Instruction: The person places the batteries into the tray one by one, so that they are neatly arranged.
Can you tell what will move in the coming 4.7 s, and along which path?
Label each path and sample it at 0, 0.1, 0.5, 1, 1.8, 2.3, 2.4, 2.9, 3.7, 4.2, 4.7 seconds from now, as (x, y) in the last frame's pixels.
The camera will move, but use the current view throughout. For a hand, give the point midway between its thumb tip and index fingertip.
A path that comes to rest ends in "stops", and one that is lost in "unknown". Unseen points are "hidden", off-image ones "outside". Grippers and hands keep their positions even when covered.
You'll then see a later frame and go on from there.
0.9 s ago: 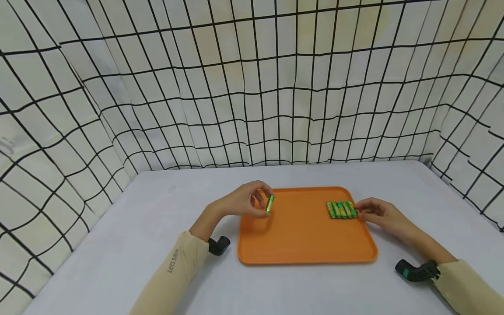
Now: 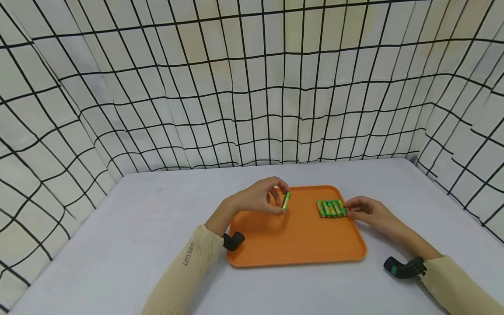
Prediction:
green and yellow battery: (286, 200) (290, 201) (303, 202) (310, 204) (311, 206) (316, 208) stops
left hand: (277, 202) (280, 203) (293, 203) (300, 205) (302, 207) (307, 209) (308, 209) (307, 209) (308, 209) (302, 208) (298, 211)

